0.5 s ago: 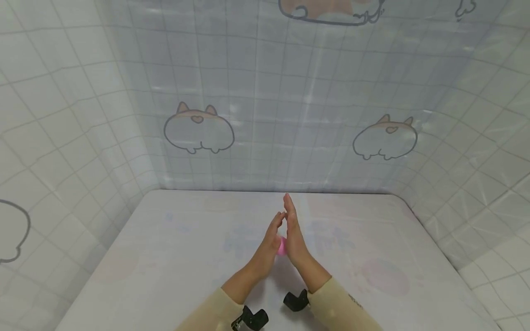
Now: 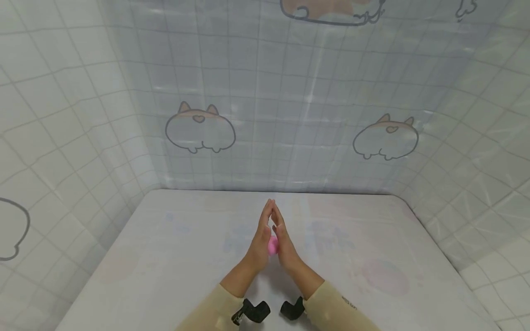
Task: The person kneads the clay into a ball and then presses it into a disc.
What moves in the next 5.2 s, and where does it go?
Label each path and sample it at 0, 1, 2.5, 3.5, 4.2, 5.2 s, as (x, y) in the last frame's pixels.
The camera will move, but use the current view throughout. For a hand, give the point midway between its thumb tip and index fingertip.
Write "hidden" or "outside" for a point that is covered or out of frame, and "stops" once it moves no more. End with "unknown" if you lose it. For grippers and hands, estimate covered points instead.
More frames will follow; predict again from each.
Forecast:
pink clay ball: (272, 246) (282, 238) (276, 245) (289, 243) stops
left hand: (263, 214) (273, 213) (266, 208) (281, 221) (269, 213) (276, 214)
right hand: (270, 213) (280, 203) (268, 216) (283, 204) (281, 211) (276, 211)

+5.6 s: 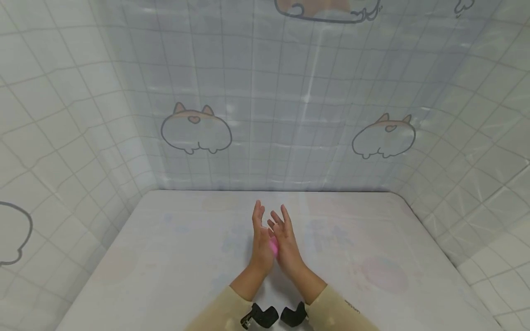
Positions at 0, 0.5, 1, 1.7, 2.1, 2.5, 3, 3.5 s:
pink clay ball: (274, 246) (289, 233) (325, 218) (353, 224) (352, 233) hidden hidden hidden
left hand: (253, 214) (241, 209) (218, 204) (210, 216) (206, 230) (206, 238) unknown
right hand: (272, 216) (285, 204) (308, 198) (333, 205) (332, 218) (326, 232) (319, 231) (316, 227)

